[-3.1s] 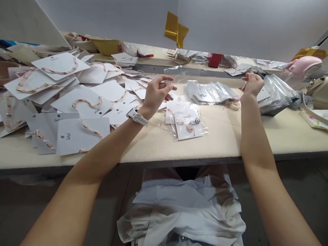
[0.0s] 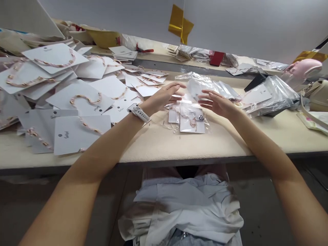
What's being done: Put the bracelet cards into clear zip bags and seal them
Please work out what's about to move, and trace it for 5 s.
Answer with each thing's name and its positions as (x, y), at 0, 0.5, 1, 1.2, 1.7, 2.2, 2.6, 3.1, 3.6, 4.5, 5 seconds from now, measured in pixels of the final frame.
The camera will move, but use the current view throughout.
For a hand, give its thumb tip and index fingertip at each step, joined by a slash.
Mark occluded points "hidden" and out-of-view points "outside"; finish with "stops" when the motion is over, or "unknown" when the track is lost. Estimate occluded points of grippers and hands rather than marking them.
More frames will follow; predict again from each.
bracelet card in clear bag: (192, 113) (195, 120) (196, 120) (196, 120) (195, 121) (195, 121) (195, 120) (196, 121) (199, 122) (215, 133) (213, 130)
left hand: (179, 86)/(185, 89) (186, 112)/(193, 107) (183, 115)/(188, 116) (182, 115)/(186, 118) (179, 116)/(182, 123) (176, 118)/(182, 125) (174, 118)/(179, 123) (192, 111)/(200, 101) (194, 130)/(202, 117) (211, 165)/(217, 153) (210, 158)/(219, 150)
right hand: (207, 93)/(201, 92) (215, 113)/(212, 110) (213, 124)/(208, 124) (210, 127)/(206, 126) (210, 129)/(207, 128) (208, 132)/(205, 130) (210, 132)/(206, 131) (213, 121)/(206, 113) (211, 116)/(213, 120) (230, 147)/(226, 136) (227, 137)/(221, 137)

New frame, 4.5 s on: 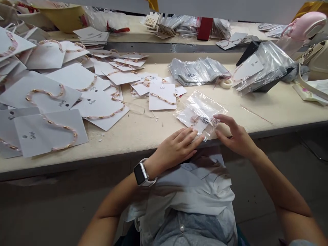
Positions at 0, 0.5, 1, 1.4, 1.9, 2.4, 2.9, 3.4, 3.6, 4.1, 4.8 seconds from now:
bracelet card in clear bag: (200, 117) (196, 114) (199, 116) (203, 109) (208, 93) (201, 119) (202, 120) (198, 120) (198, 119) (198, 118) (197, 123)
left hand: (196, 150)/(203, 137) (195, 143)/(204, 134) (196, 144)/(203, 136) (200, 138)/(207, 120) (192, 88)/(190, 94) (182, 101)/(177, 89) (180, 148)/(190, 130) (190, 99)/(193, 107) (190, 97)/(187, 94) (186, 108)/(185, 100) (182, 113)/(185, 114)
right hand: (215, 130)/(210, 118) (211, 119)/(205, 120) (229, 78)/(225, 81) (247, 54)/(237, 63) outside (229, 68)/(222, 70) (234, 75)/(224, 77) (234, 75)/(220, 80) (233, 84)/(221, 87) (235, 105)/(224, 106) (214, 130)/(215, 118)

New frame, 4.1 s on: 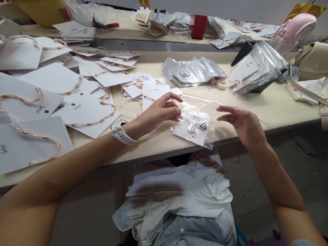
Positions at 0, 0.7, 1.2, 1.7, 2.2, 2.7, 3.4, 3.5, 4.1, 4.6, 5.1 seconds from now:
left hand: (182, 111)/(181, 103) (178, 117)/(182, 118) (179, 120)/(183, 120) (179, 121)/(183, 120) (177, 121)/(182, 122) (182, 129)/(194, 111) unknown
right hand: (233, 108)/(221, 109) (212, 134)/(212, 121) (211, 134)/(210, 122) (211, 134)/(210, 123) (210, 135)/(207, 123) (222, 129)/(221, 115) (210, 109)/(204, 98) (218, 117)/(210, 103) (191, 107)/(182, 100) (193, 107)/(202, 107) unknown

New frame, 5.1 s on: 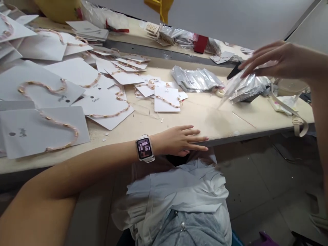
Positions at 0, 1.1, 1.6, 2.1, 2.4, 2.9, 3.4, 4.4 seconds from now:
clear plastic bag: hidden hidden hidden (195, 81) (196, 68) (181, 90) (184, 88) (129, 29)
left hand: (188, 151)/(207, 150) (174, 108)/(180, 94) unknown

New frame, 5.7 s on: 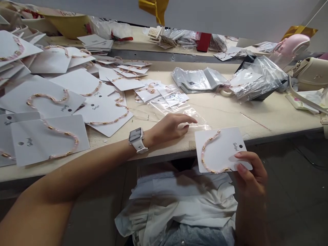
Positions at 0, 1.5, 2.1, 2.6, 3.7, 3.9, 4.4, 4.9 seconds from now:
white card with pink bracelet: (222, 150) (187, 93) (188, 84) (189, 84) hidden hidden (203, 150) hidden
clear plastic bag: (180, 113) (185, 95) (184, 96) (185, 99) (210, 72) hidden (197, 130) (182, 124)
left hand: (188, 126)/(197, 124) (179, 102)/(183, 98) (174, 91)/(175, 88) (178, 107)/(175, 97) (197, 19)/(194, 25) unknown
right hand: (235, 163)/(231, 158) (194, 91)/(197, 72) (192, 102)/(192, 103) (204, 105)/(204, 94) (252, 52)/(242, 69) unknown

